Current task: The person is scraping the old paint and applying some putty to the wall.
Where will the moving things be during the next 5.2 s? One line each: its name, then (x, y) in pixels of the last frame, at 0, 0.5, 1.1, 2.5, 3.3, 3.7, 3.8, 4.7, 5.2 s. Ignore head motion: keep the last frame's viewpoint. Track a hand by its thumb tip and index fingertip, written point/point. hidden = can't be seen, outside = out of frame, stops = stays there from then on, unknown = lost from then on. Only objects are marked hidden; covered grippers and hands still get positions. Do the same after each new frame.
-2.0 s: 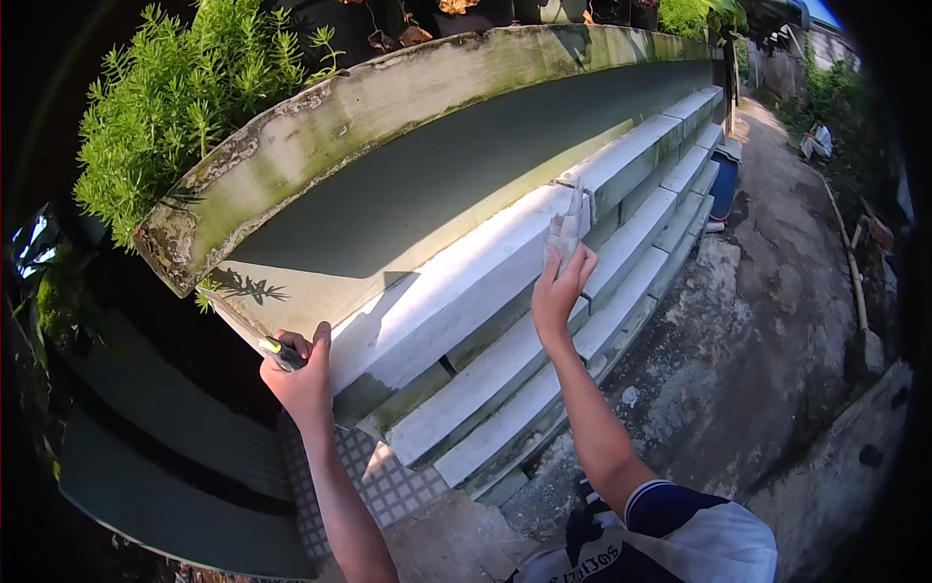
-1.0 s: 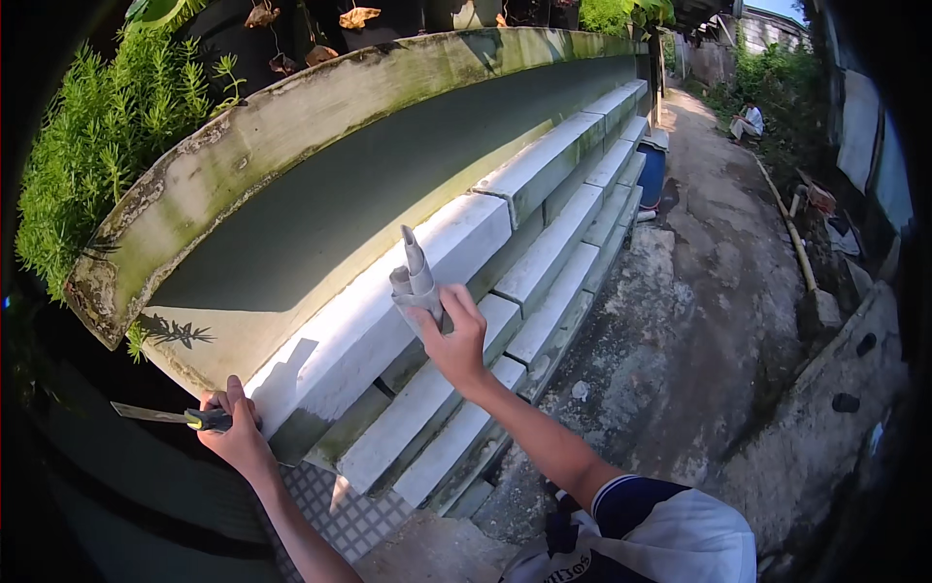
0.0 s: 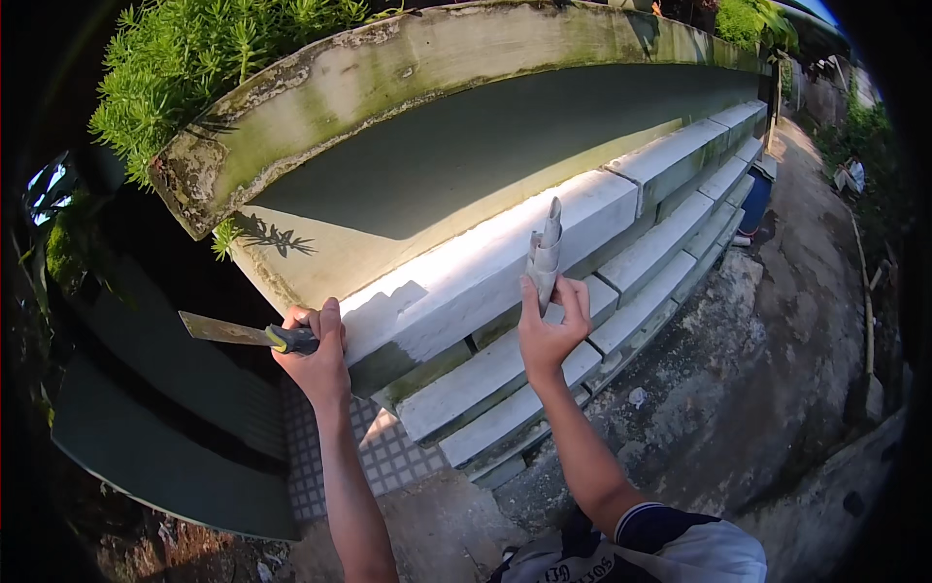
putty knife with grey and yellow handle: (262, 337) (256, 342) (263, 348) (270, 357) stops
rolled grey sandpaper: (545, 258) (497, 294) (518, 271) (502, 288) (499, 296) (408, 318) (465, 283) (420, 322) (492, 283)
right hand: (524, 281)/(546, 272) (470, 322)/(489, 308) (488, 296)/(510, 293) (485, 307)/(503, 298) (463, 331)/(482, 318) (416, 337)/(433, 320) (423, 324)/(442, 309) (437, 327)/(457, 312) (483, 301)/(506, 295)

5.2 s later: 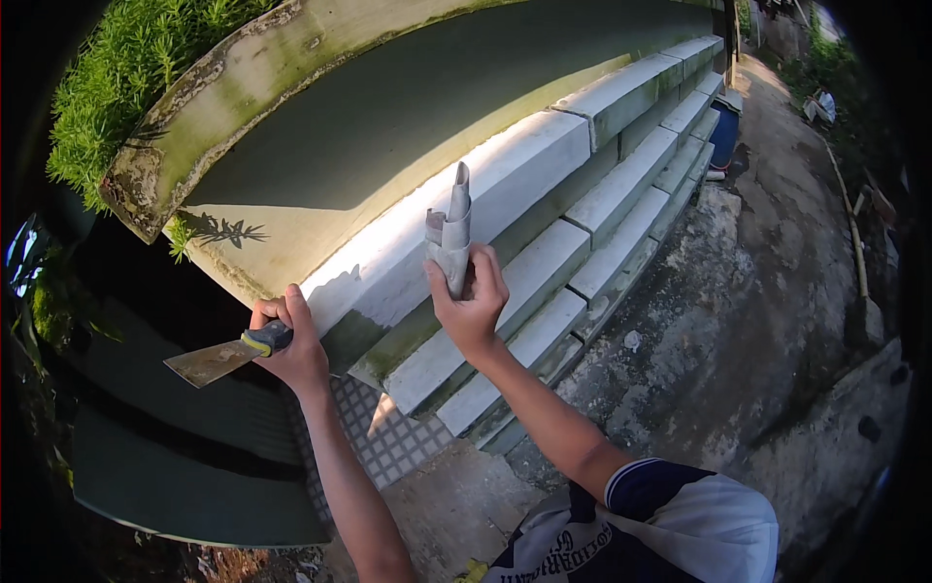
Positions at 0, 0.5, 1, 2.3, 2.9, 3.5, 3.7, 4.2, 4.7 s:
rolled grey sandpaper: (451, 236) (460, 239) (481, 227) (502, 257) (488, 273) (482, 269) (467, 273) (443, 265) (376, 298)
right hand: (445, 256)/(467, 245) (441, 269)/(463, 254) (472, 242)/(489, 240) (507, 267)/(485, 259) (519, 263)/(472, 304) (500, 268)/(454, 288) (489, 274)/(450, 289) (443, 292)/(452, 278) (416, 302)/(421, 304)

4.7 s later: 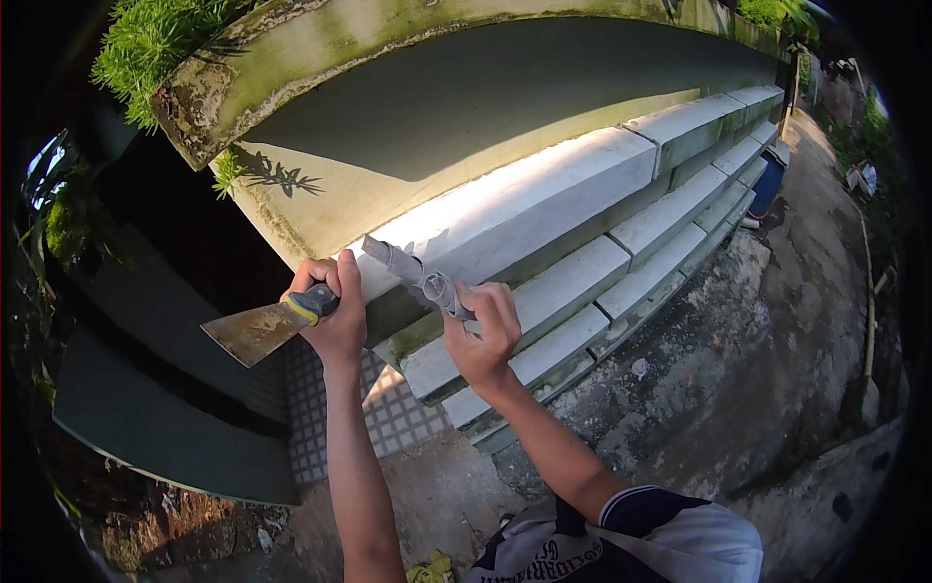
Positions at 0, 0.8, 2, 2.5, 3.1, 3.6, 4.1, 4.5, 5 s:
putty knife with grey and yellow handle: (281, 316) (261, 318) (273, 325) (267, 312) (262, 320) stops
rolled grey sandpaper: (421, 278) (566, 204) (546, 210) (500, 233) (512, 221) (433, 292) (540, 215) (474, 234) (461, 258)
left hand: (343, 253)/(334, 297) (327, 252)/(321, 296) stops
right hand: (460, 290)/(466, 293) (550, 225)/(566, 243) (525, 235)/(545, 251) (501, 251)/(527, 265) (504, 251)/(526, 264) (447, 305)/(466, 309) (500, 251)/(521, 260) (478, 259)/(503, 270) (458, 284)/(478, 293)

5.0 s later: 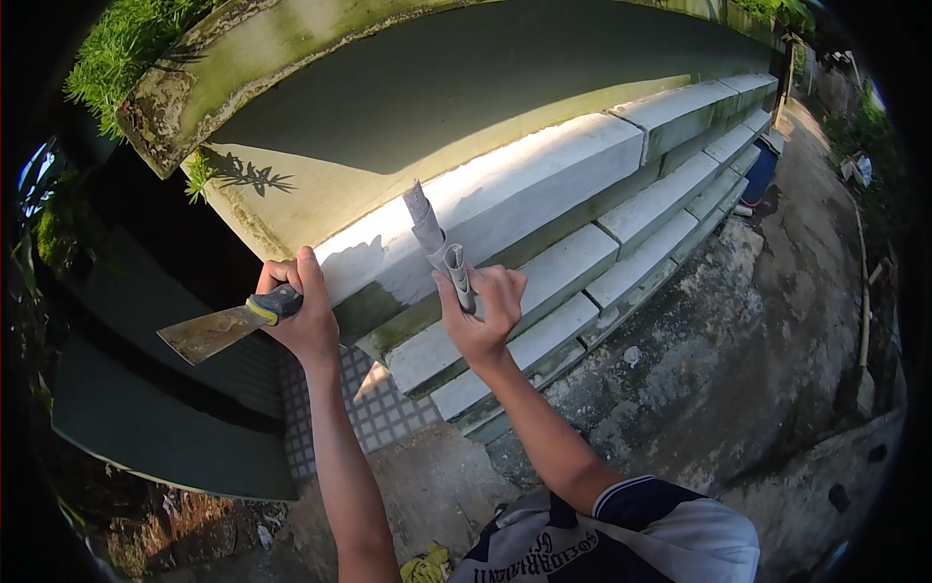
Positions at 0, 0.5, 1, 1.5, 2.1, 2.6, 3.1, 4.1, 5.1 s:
putty knife with grey and yellow handle: (243, 316) (249, 314) (245, 312) (224, 338) (226, 350) (237, 337) (249, 333) (444, 385) (472, 286)
rolled grey sandpaper: (441, 249) (455, 247) (522, 222) (674, 197) (527, 179) (648, 121) (542, 136) (555, 135) (555, 135)
left hand: (303, 248)/(299, 292) (311, 248)/(304, 291) (306, 248)/(298, 292) (283, 263)/(282, 304) (279, 273)/(278, 311) (294, 261)/(292, 302) (304, 259)/(302, 297) (470, 348)/(502, 323) (305, 325)/(287, 309)
right hand: (439, 276)/(459, 284) (440, 280)/(462, 292) (488, 259)/(509, 268) (660, 208)/(665, 222) (568, 198)/(566, 155) (657, 134)/(664, 116) (567, 130)/(560, 105) (525, 374)/(496, 328) (592, 264)/(597, 282)

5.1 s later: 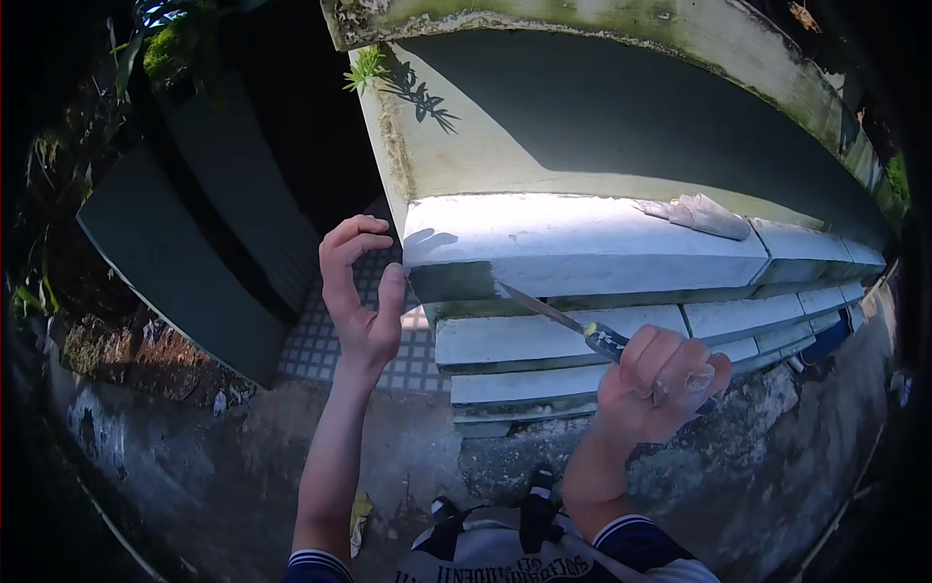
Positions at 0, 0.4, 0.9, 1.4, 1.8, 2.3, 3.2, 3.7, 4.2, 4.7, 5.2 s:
putty knife with grey and yellow handle: (585, 329) (578, 294) (537, 293) (537, 295) (571, 294) (555, 287) (567, 293) (575, 300) (555, 325) (561, 326) (562, 320)
left hand: (394, 268)/(384, 244) (420, 244)/(450, 239) (418, 244)/(447, 235) (418, 246)/(442, 233) (413, 249)/(435, 233) (415, 248)/(431, 237) (413, 246)/(434, 237) stops
right hand: (697, 373)/(685, 385) (653, 293)/(648, 322) (642, 279)/(609, 317) (656, 311)/(616, 339) (705, 333)/(642, 343) (694, 299)/(630, 326) (698, 323)/(640, 337) (671, 330)/(635, 341) (643, 357)/(614, 371) (633, 364)/(614, 375) (626, 349)/(617, 364)

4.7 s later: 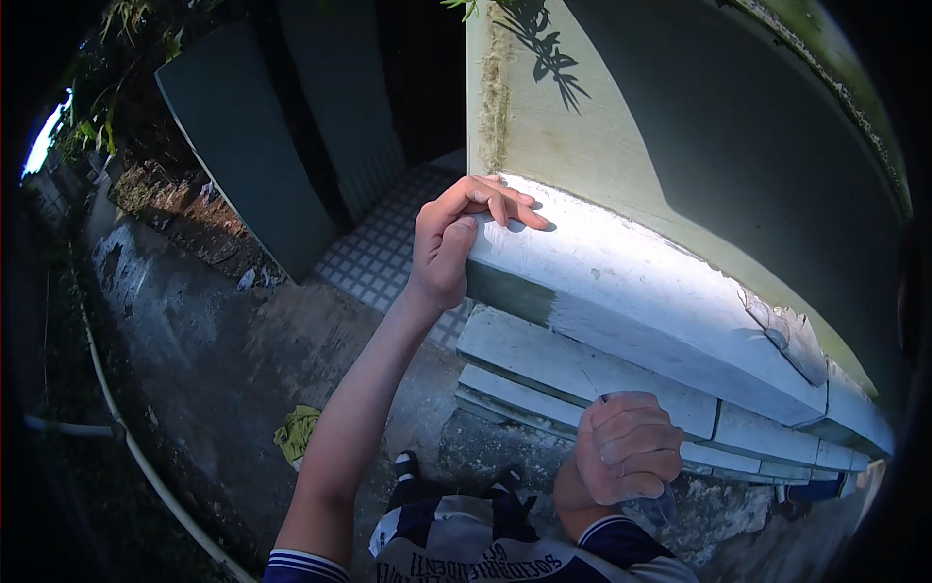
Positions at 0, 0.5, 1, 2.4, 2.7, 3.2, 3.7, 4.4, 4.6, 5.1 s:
right hand: (648, 489)/(623, 478) (651, 469)/(633, 467) (654, 460)/(628, 459) (643, 476)/(628, 467) (644, 481)/(625, 469) (651, 481)/(622, 457) (638, 478)/(624, 467) (632, 499)/(618, 468) (633, 497)/(619, 477) (632, 496)/(611, 460)

